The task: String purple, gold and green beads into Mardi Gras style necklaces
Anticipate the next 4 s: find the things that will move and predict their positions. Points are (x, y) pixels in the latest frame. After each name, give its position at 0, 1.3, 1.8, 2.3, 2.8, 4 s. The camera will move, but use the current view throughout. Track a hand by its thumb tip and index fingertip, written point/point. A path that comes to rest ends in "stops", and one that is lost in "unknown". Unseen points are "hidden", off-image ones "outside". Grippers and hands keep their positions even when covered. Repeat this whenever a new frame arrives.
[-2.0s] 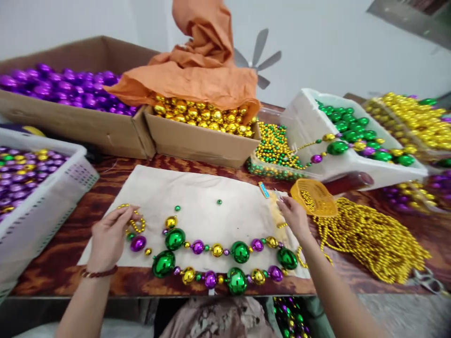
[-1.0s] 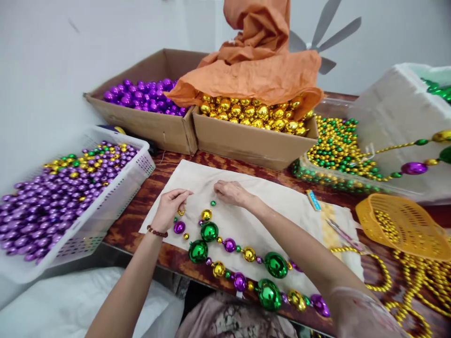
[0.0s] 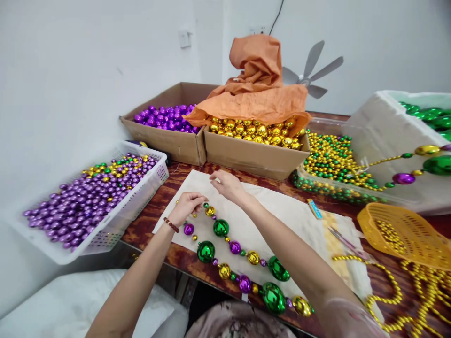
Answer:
left hand: (208, 198)/(208, 202) (206, 197)/(210, 198) (210, 200)/(208, 200) (212, 199)/(213, 201) (195, 186)/(192, 187) (205, 185)/(203, 191)
right hand: (211, 183)/(207, 182) (206, 202)/(205, 204) (210, 216)/(209, 220) (213, 206)/(207, 208) (221, 202)/(219, 207) (224, 193)/(223, 200)

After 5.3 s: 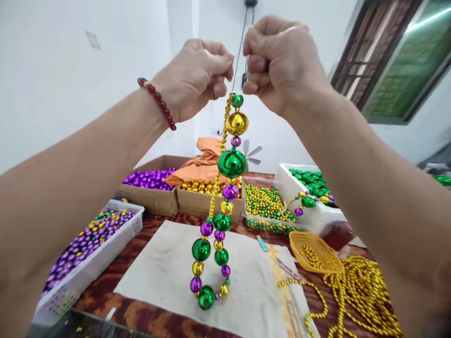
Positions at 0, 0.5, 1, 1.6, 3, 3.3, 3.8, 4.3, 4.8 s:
purple, gold and green bead necklace: (220, 211) (250, 216) (243, 259) (234, 263) (260, 230) (256, 219) (268, 204) (236, 227) (223, 277)
left hand: (227, 35)/(234, 59) (260, 63)/(252, 71) (228, 141)/(226, 150) (195, 126)/(197, 133) (308, 102)/(296, 99) (324, 84)/(309, 92) (292, 94)/(292, 95) (264, 146)/(259, 146) (230, 212)/(225, 213)
right hand: (275, 27)/(247, 34) (267, 39)/(290, 38) (235, 145)/(239, 154) (222, 161)/(229, 172) (268, 70)/(272, 58) (283, 74)/(295, 71) unknown

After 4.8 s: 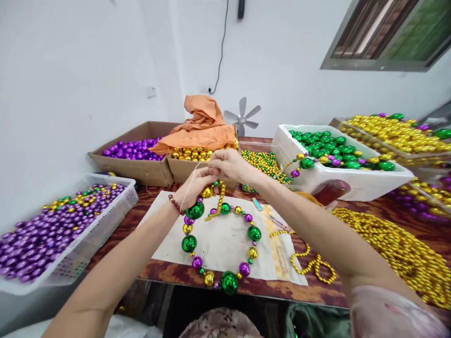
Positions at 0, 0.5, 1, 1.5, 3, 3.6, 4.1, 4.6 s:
purple, gold and green bead necklace: (220, 239) (209, 240) (211, 244) (214, 243) (216, 242) (215, 240) stops
left hand: (225, 178)/(219, 179) (207, 186)/(201, 190) (213, 202)/(209, 203) (208, 205)/(202, 208) (205, 218)/(201, 221) (206, 216)/(202, 218) (203, 212)/(197, 216) (205, 217)/(198, 218)
right hand: (212, 165)/(215, 171) (209, 184)/(208, 189) (210, 210)/(206, 211) (203, 231)/(201, 234) (211, 215)/(214, 218) (200, 204)/(201, 205) (204, 216)/(198, 216) (205, 218)/(206, 223)

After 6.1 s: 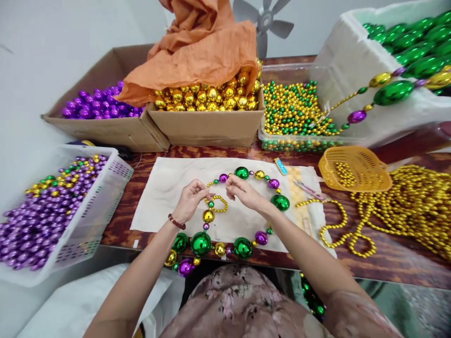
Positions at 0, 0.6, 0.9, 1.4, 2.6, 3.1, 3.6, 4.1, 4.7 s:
purple, gold and green bead necklace: (225, 221) (226, 220) (225, 220) (225, 220) (225, 219) (220, 226) (220, 226) (226, 229) (234, 226)
left hand: (212, 190)/(205, 192) (211, 192)/(205, 193) (204, 192)/(199, 194) (205, 196)/(198, 197) (209, 192)/(202, 194) (206, 198)/(201, 201) (204, 191)/(196, 192) (207, 185)/(197, 185) (199, 185)/(192, 188)
right hand: (225, 188)/(228, 190) (194, 170)/(191, 174) (207, 191)/(204, 196) (206, 190)/(206, 195) (218, 194)/(222, 195) (204, 182)/(204, 185) (236, 176)/(229, 172) (259, 185)/(257, 181) (283, 166)/(285, 169)

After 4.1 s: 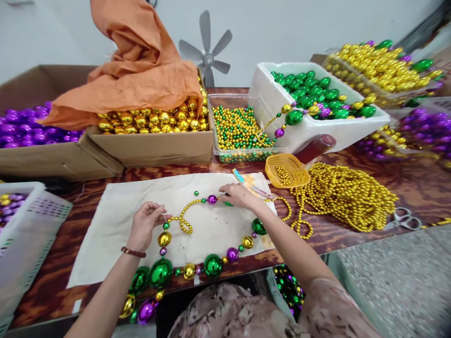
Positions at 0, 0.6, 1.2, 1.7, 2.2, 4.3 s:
purple, gold and green bead necklace: (197, 249) (205, 243) (201, 243) (208, 240) (204, 249) (202, 245)
pink thread snips: (259, 192) (258, 190) (256, 188) (240, 182) (167, 212) (251, 182)
left hand: (168, 206)/(158, 209) (160, 208)/(153, 213) (162, 208)/(153, 210) (161, 206)/(155, 211) (159, 206)/(153, 210) (96, 320)/(96, 324)
right hand: (221, 197)/(220, 193) (240, 176)/(242, 178) (260, 192)/(262, 192) (243, 185)/(242, 182) (176, 214)/(176, 217) (254, 183)/(255, 182)

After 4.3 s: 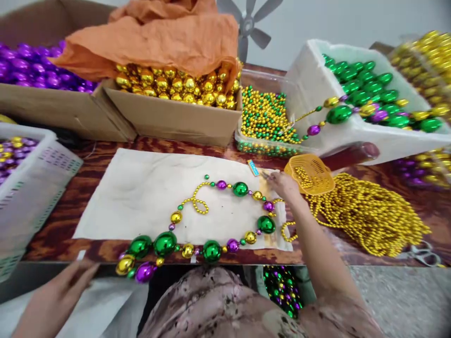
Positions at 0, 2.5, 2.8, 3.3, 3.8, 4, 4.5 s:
purple, gold and green bead necklace: (204, 227) hidden (197, 234) (197, 233) (198, 232) (199, 233) (204, 231)
blue lighter: (253, 168) (161, 189) (162, 190) (162, 188) (168, 181) (168, 182) (172, 182)
right hand: (271, 178)/(271, 178) (153, 180)/(165, 198) (153, 182)/(165, 199) (155, 182)/(163, 195) (145, 189)/(159, 188) (148, 188)/(162, 193) (154, 191)/(162, 190)

